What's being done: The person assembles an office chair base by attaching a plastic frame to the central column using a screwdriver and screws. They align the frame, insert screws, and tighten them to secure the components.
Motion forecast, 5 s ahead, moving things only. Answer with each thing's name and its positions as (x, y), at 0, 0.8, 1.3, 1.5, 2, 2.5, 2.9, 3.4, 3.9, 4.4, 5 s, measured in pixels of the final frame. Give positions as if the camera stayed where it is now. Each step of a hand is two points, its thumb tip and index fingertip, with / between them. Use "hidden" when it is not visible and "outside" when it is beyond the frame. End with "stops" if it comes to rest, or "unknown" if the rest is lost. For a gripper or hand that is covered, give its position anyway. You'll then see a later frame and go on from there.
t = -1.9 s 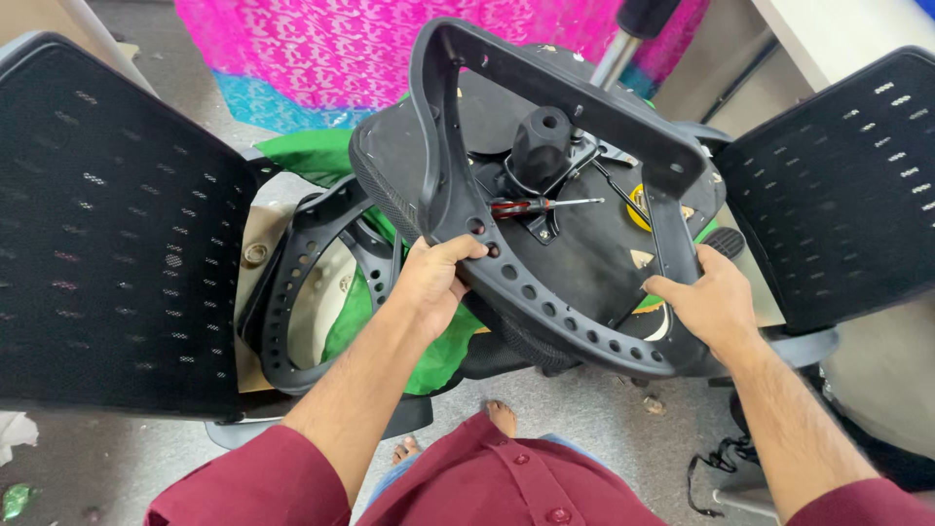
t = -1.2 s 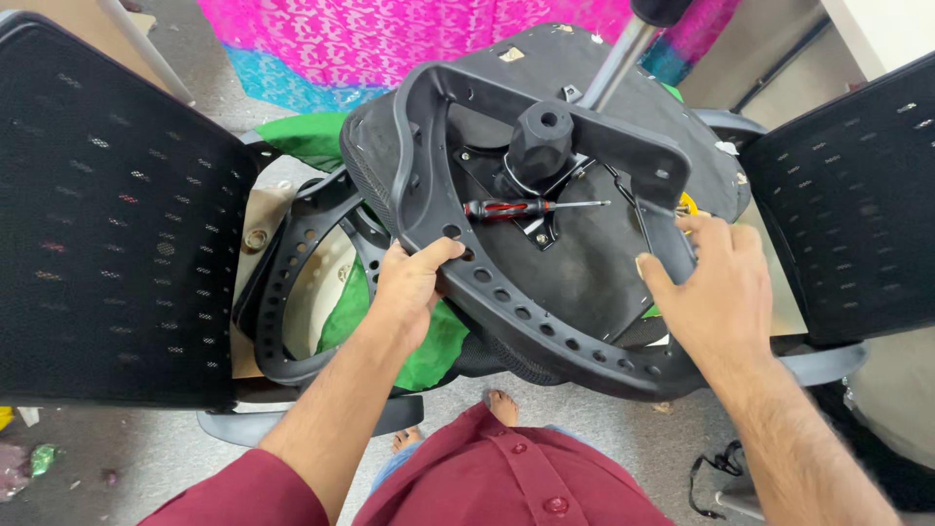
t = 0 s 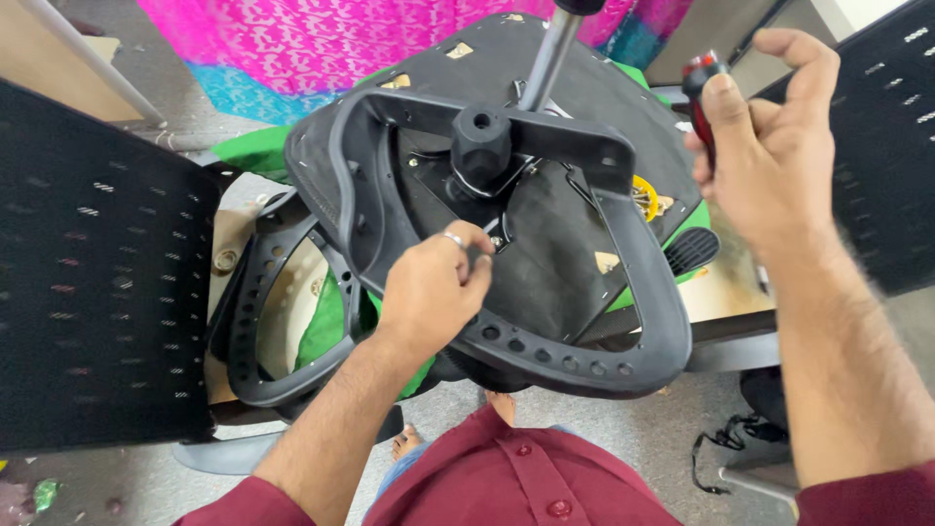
gray plastic armrest frame with holes: (402, 275) (431, 270) (427, 273) (422, 276) (404, 273) (413, 298) stops
red and black screwdriver: (710, 117) (681, 177) (685, 179) (684, 176) (731, 138) (472, 250) (435, 247) (491, 190) (538, 128) (516, 136) (513, 136)
small metal screw: hidden hidden hidden hidden hidden (449, 250) (402, 234) (402, 232) (410, 228) (418, 225) (420, 226)
left hand: (481, 261)/(476, 249) (521, 264)/(516, 258) (521, 263)/(517, 256) (520, 263)/(516, 255) (513, 249)/(508, 241) (434, 234)/(461, 250) (395, 230)/(413, 251) (388, 230)/(408, 245) (400, 225)/(410, 239) (409, 225)/(417, 241) (410, 226)/(419, 243)
right hand: (694, 98)/(720, 83) (648, 193)/(653, 183) (653, 190)/(646, 185) (649, 190)/(646, 181) (678, 143)/(693, 141) (448, 241)/(459, 224) (417, 239)/(424, 223) (487, 209)/(534, 126) (514, 160)/(651, 67) (507, 179)/(619, 87) (505, 179)/(608, 102)

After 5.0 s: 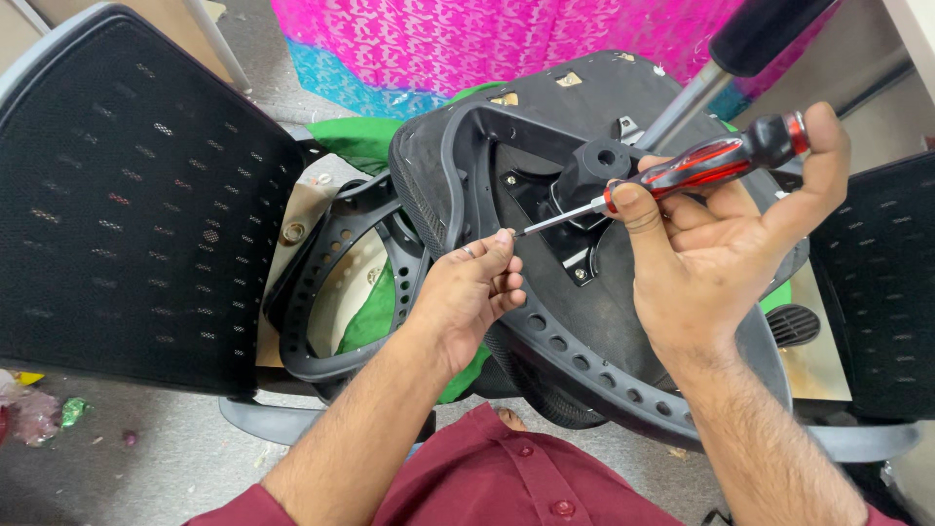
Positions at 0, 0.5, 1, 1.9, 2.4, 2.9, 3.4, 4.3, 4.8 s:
gray plastic armrest frame with holes: (516, 307) (516, 307) (516, 307) (512, 291) (521, 294) (530, 296) (545, 307) (584, 307) (567, 309)
red and black screwdriver: (681, 172) (684, 172) (668, 173) (691, 169) (672, 194) (689, 157) (718, 171) (696, 153) (613, 63)
small metal screw: (517, 234) (521, 236) (515, 235) (530, 223) (541, 241) (543, 210) (560, 212) (553, 199) (509, 144)
left hand: (508, 232)/(512, 250) (512, 236)/(517, 251) (509, 233)/(515, 248) (458, 180)/(435, 191) (483, 188)/(477, 188) (491, 143)/(508, 171) (489, 165)/(521, 174) (499, 143)/(528, 184) (488, 164)/(515, 175)
right hand: (628, 208)/(784, 158) (629, 202)/(797, 143) (604, 202)/(764, 134) (649, 195)/(820, 123) (635, 211)/(766, 147) (645, 177)/(805, 106) (664, 197)/(838, 131) (647, 172)/(811, 111) (576, 75)/outside

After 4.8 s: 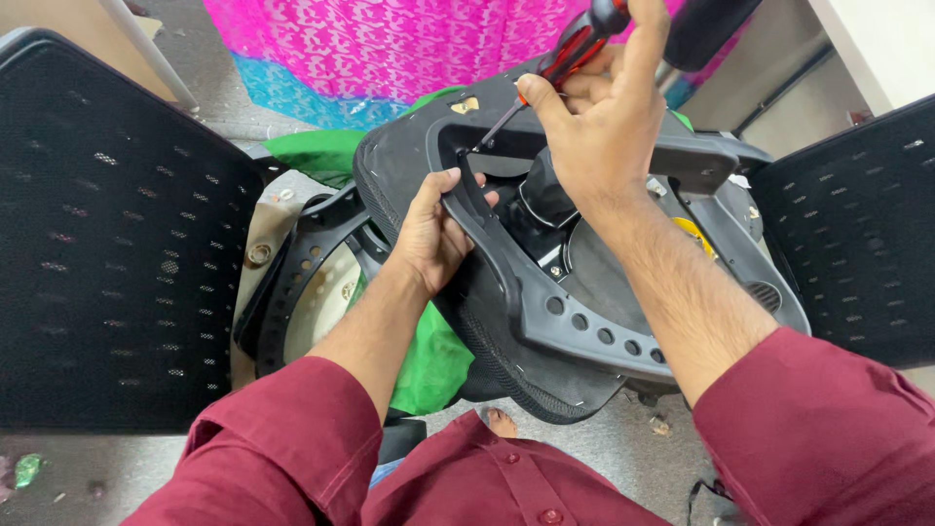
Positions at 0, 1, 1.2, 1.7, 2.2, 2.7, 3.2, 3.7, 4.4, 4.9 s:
red and black screwdriver: (562, 66) (521, 65) (517, 68) (510, 65) (551, 65) (598, 68) (601, 75) (591, 86) (597, 76) (596, 88)
small metal screw: (472, 150) (462, 152) (459, 152) (465, 156) (462, 157) (464, 151) (456, 142) (446, 137) (456, 149) (456, 147)
left hand: (453, 171)/(481, 179) (454, 172)/(479, 184) (453, 171)/(478, 182) (454, 172)/(478, 182) (445, 175)/(420, 156) (457, 147)/(464, 153) (438, 145)/(448, 149) (436, 142)/(445, 145) (446, 148)/(454, 157) (446, 146)/(454, 155)
right hand: (529, 80)/outside (488, 89)/outside (489, 95)/outside (495, 98)/outside (524, 91)/outside (577, 79)/outside (582, 76)/(696, 5) (570, 87)/(684, 28) (573, 84)/(694, 3) (563, 93)/(701, 19)

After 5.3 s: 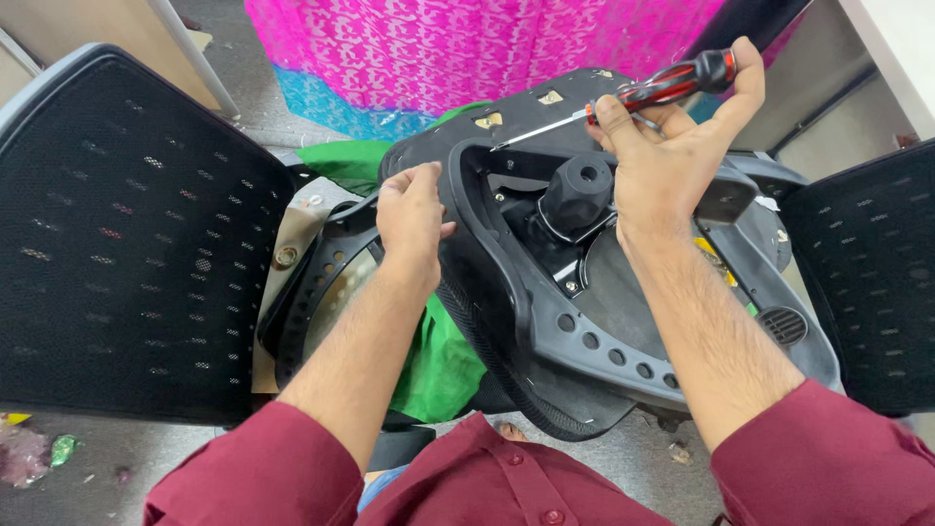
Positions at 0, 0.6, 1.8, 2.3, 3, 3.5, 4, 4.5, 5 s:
red and black screwdriver: (631, 99) (551, 90) (500, 85) (468, 80) (485, 89) (472, 77) (477, 76) (480, 79) (482, 83)
small metal screw: (494, 149) (486, 171) stops
left hand: (441, 167)/(440, 176) (471, 183)/(484, 186) (470, 185)/(480, 185) stops
right hand: (603, 102)/(734, 42) (527, 116)/(605, 24) (497, 93)/(518, 8) (459, 77)/(467, 17) (459, 78)/(490, 25) (453, 81)/(472, 28) (454, 72)/(475, 14) (464, 75)/(486, 22) (466, 82)/(482, 23)

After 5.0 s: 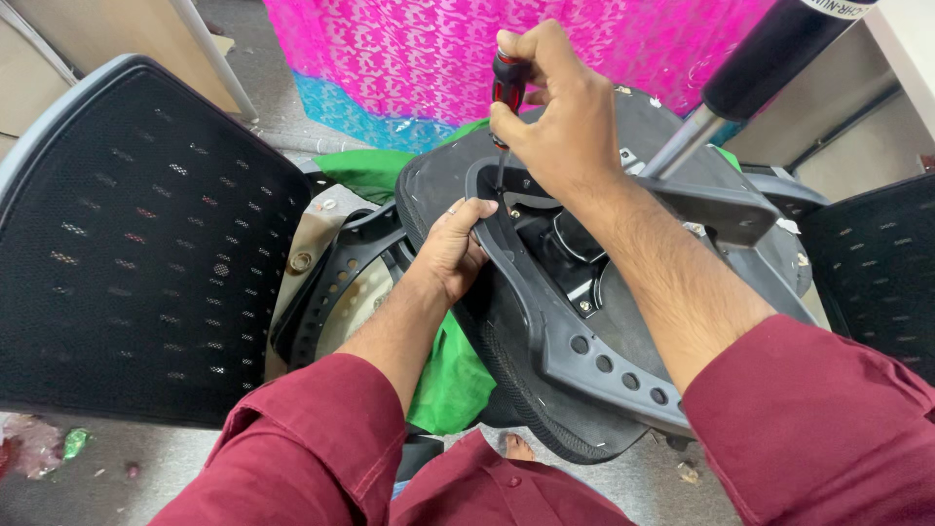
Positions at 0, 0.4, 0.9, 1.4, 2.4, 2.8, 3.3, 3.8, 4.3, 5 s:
left hand: (490, 207)/(493, 199) (491, 208)/(486, 183) (492, 209)/(472, 183) (492, 211)/(471, 189) stops
right hand: (489, 106)/(509, 51) (487, 106)/(508, 52) (497, 105)/(517, 42) (487, 117)/(513, 54) (499, 124)/(519, 56) (485, 123)/(514, 58) (485, 120)/(517, 56) (489, 115)/(526, 54) (500, 123)/(529, 62) (479, 131)/(517, 75)

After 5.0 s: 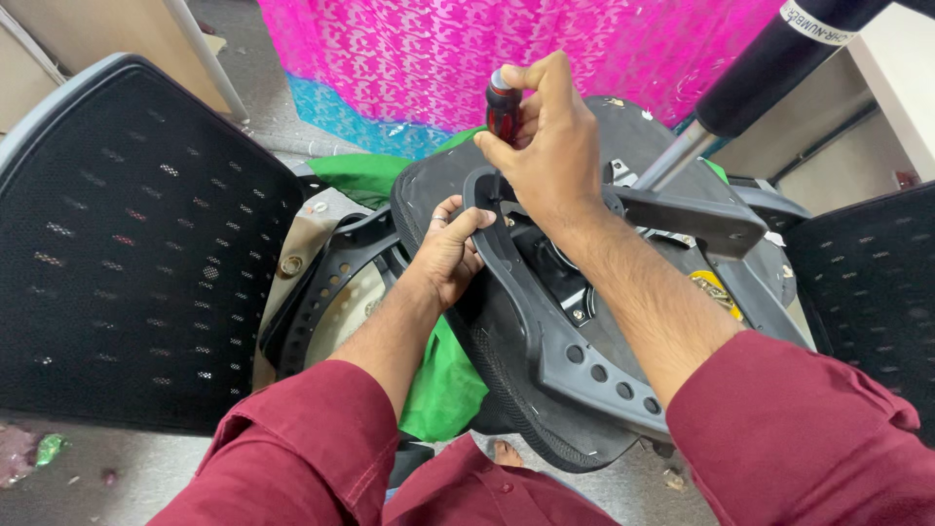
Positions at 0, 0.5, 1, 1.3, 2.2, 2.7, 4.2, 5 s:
gray plastic armrest frame with holes: (562, 352) (562, 352) (566, 351) (563, 351) (561, 350) (557, 345) (551, 339) (551, 337)
red and black screwdriver: (501, 123) (507, 118) (513, 118) (518, 114) (530, 126) (828, 243) (610, 321) (612, 318)
left hand: (491, 218)/(467, 196) (489, 217)/(464, 196) (491, 218)/(468, 195) (491, 217)/(470, 195) (490, 213)/(470, 194) (484, 203)/(471, 196) (486, 220)/(467, 220) (485, 218)/(470, 221)
right hand: (480, 136)/(520, 83) (484, 133)/(524, 78) (492, 132)/(531, 73) (495, 129)/(539, 69) (509, 135)/(561, 88) (862, 185)/(916, 167) (626, 346)/(644, 321) (749, 296)/(753, 296)

